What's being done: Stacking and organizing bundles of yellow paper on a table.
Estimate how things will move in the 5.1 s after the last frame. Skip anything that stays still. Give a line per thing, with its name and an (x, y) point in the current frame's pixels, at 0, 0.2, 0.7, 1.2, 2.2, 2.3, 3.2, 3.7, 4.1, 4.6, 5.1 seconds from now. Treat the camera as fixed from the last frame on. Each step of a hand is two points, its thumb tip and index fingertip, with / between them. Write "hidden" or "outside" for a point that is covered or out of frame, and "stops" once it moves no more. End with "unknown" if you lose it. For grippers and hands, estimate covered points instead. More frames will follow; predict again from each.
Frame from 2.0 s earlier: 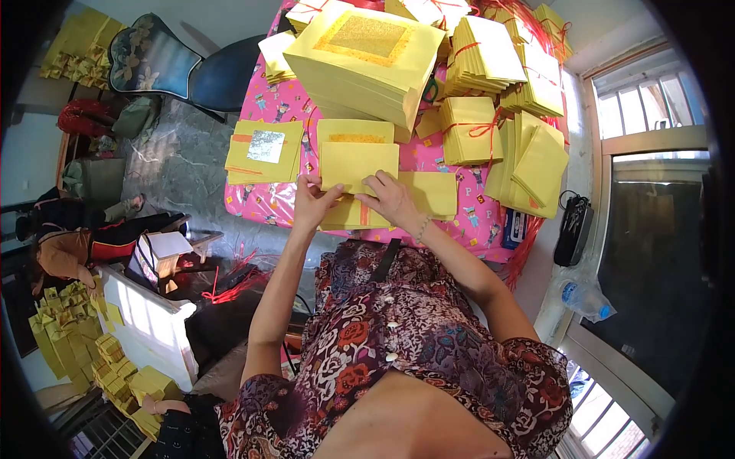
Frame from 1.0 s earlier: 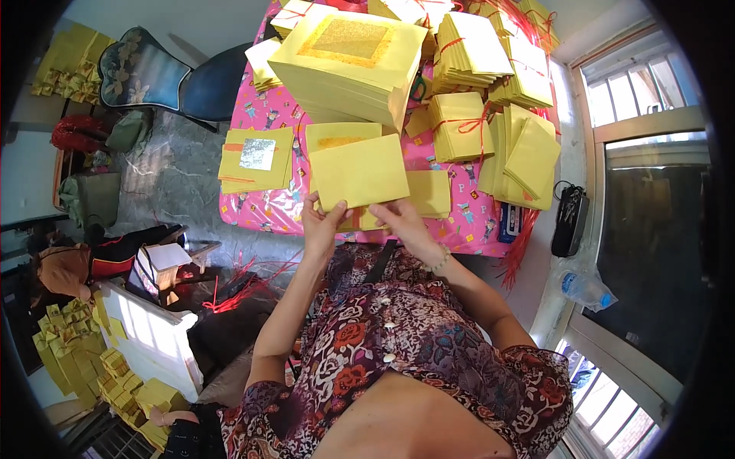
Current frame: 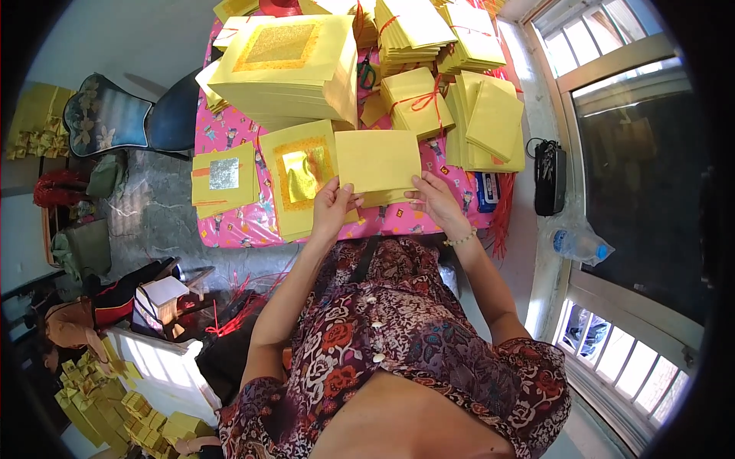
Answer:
yellow paper sheet with gold foil: (378, 161) (389, 164) (391, 178) stops
yellow paper sheet with gold foil: (303, 176) (303, 176) (303, 176) (301, 178) (302, 177) (302, 177) (297, 190) (295, 172) stops
left hand: (351, 186)/(351, 175) (343, 187)/(330, 166) (313, 223)/(310, 202) (316, 232)/(314, 211) (316, 221)/(312, 219) (316, 220)/(312, 219) (294, 225)/(296, 208) (291, 196)/(288, 190) (290, 187)/(282, 184) (290, 189)/(273, 174) (290, 187)/(277, 173)
right hand: (413, 178)/(407, 179) (417, 181)/(415, 181) (414, 189)/(421, 184) (348, 222)/(347, 203) (339, 212)/(344, 212) (338, 212)/(344, 212) (342, 228)/(327, 206) (330, 187)/(331, 179) (328, 169)/(332, 158) stops

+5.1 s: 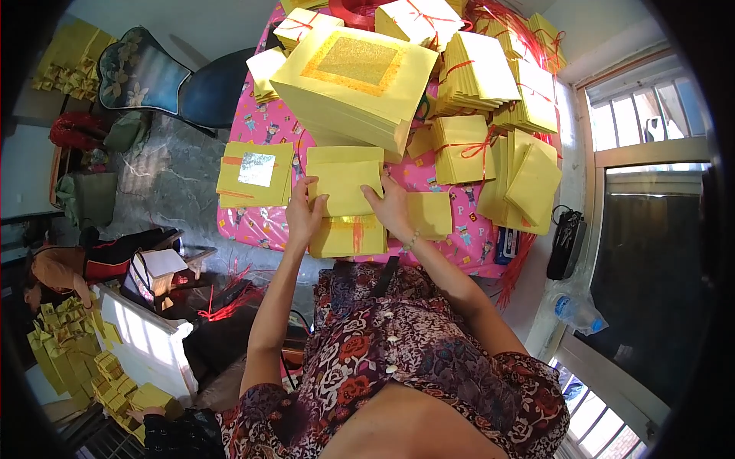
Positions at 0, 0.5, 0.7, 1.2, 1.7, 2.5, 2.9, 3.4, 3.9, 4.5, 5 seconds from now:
yellow paper sheet with gold foil: (345, 189) (345, 188) (346, 185) (345, 185) (347, 185) (344, 185) (344, 183) (353, 184) (424, 201) (418, 208) (422, 209)
yellow paper sheet with gold foil: (348, 236) (348, 236) (348, 236) (348, 236) (348, 236) (348, 236) (348, 236) (348, 236) (348, 236) (348, 236) (349, 196)
left hand: (323, 197)/(313, 180) (333, 196)/(331, 188) (344, 205)/(332, 187) (347, 207)/(333, 185) (347, 207)/(333, 186) (322, 208)/(315, 188) (313, 204)/(312, 188) (327, 201)/(305, 174) (351, 223)/(338, 198) (352, 253)/(346, 229) (344, 249)/(345, 229)
right hand: (364, 188)/(373, 181) (363, 186)/(372, 179) (364, 184)/(373, 179) (362, 206)/(371, 204) (363, 209)/(371, 205) (356, 209)/(365, 203) (354, 213)/(353, 190) (380, 194)/(393, 175) (444, 208)/(446, 204) (439, 211)/(449, 202) (370, 251)/(370, 238)

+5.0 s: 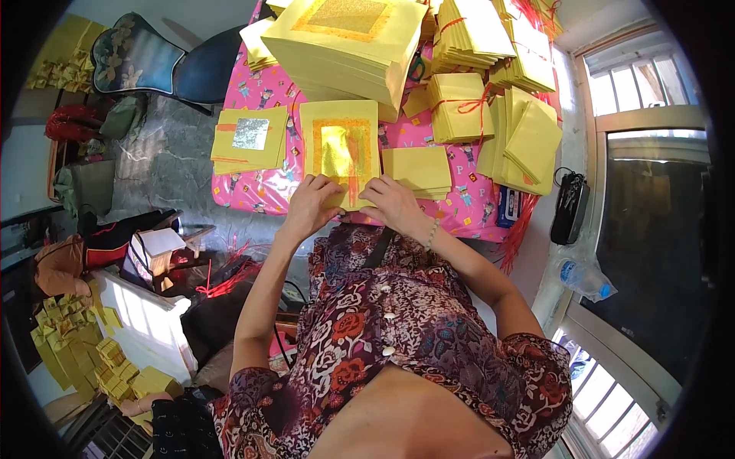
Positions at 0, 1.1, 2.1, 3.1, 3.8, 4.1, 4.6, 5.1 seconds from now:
left hand: (338, 212)/(339, 191) (339, 200)/(333, 197) (331, 193)/(331, 189) (340, 196)/(344, 183) (323, 206)/(329, 187) (319, 167)/(309, 153) (322, 162)/(301, 142) (321, 164)/(310, 145)
right hand: (365, 213)/(365, 199) (362, 196)/(368, 197) (377, 209)/(377, 198) (372, 177)/(369, 157) (376, 190)/(351, 177) (358, 165)/(357, 153) (364, 155)/(378, 158) (364, 154)/(379, 159)

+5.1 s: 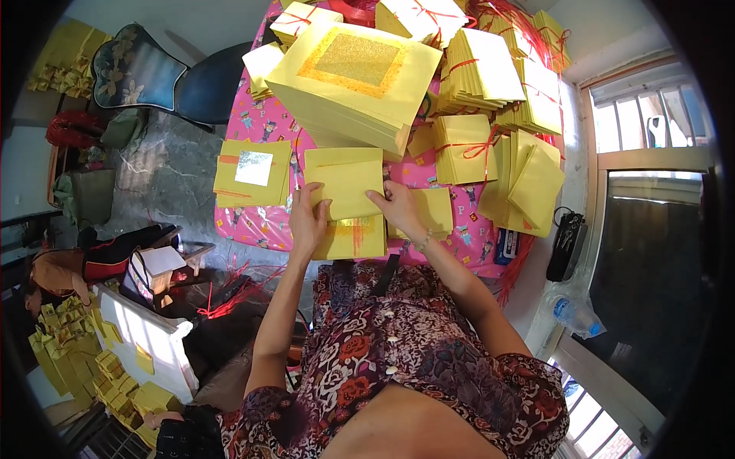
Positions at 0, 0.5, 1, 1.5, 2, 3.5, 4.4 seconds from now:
yellow paper sheet with gold foil: (345, 190) (346, 191) (346, 190) (346, 189) (346, 190) (417, 207) (420, 209)
left hand: (327, 202)/(315, 183) (323, 199)/(314, 184) (350, 210)/(332, 195) (350, 211)/(333, 196) (324, 212)/(314, 194) (344, 217)/(339, 200) (341, 250)/(339, 231)
right hand: (368, 194)/(383, 198) (369, 195)/(380, 196) (370, 190)/(385, 189) (360, 214)/(368, 209) (357, 214)/(369, 208) (436, 211)/(444, 201) (431, 216)/(441, 202)

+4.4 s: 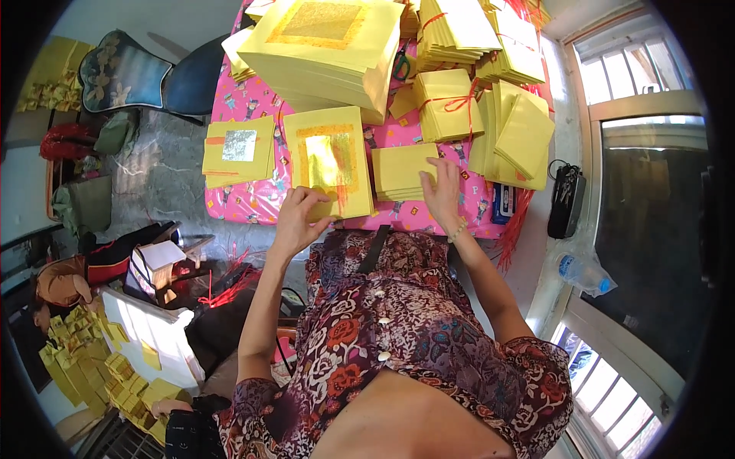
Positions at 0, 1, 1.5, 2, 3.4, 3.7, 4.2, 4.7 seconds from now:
yellow paper sheet with gold foil: (328, 161) (327, 158) (327, 159) (326, 159) (326, 149) stops
left hand: (327, 218)/(324, 198) (327, 210)/(321, 206) (331, 216)/(325, 204) (330, 212)/(325, 202) (309, 156)/(292, 150) (307, 155)/(287, 148) stops
right hand: (420, 178)/(429, 162) (358, 204)/(367, 201) (357, 203)/(365, 201) (360, 199)/(358, 188) (347, 147)/(357, 140) stops

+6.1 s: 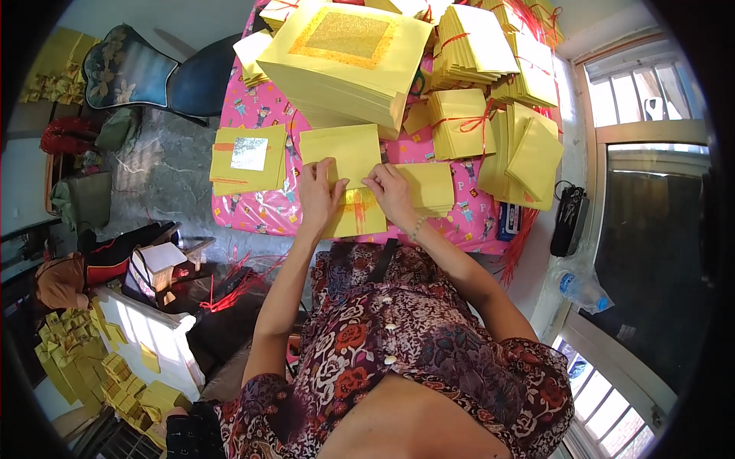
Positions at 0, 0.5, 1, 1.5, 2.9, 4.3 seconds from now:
yellow paper sheet with gold foil: (341, 158) (342, 158) (341, 159) (340, 153) (419, 181) (420, 182)
yellow paper sheet with gold foil: (355, 213) (355, 213) (355, 213) (355, 213) (355, 213) (348, 197)
left hand: (343, 181)/(330, 160) (334, 185)/(320, 164) (319, 188)/(311, 167) (310, 173)/(293, 162) (341, 231)/(339, 212) (340, 230)/(333, 222)
right hand: (365, 182)/(375, 179) (354, 184)/(362, 180) (351, 187)/(355, 175) (347, 187)/(347, 173) (439, 189)/(454, 176) (370, 222)/(376, 218)

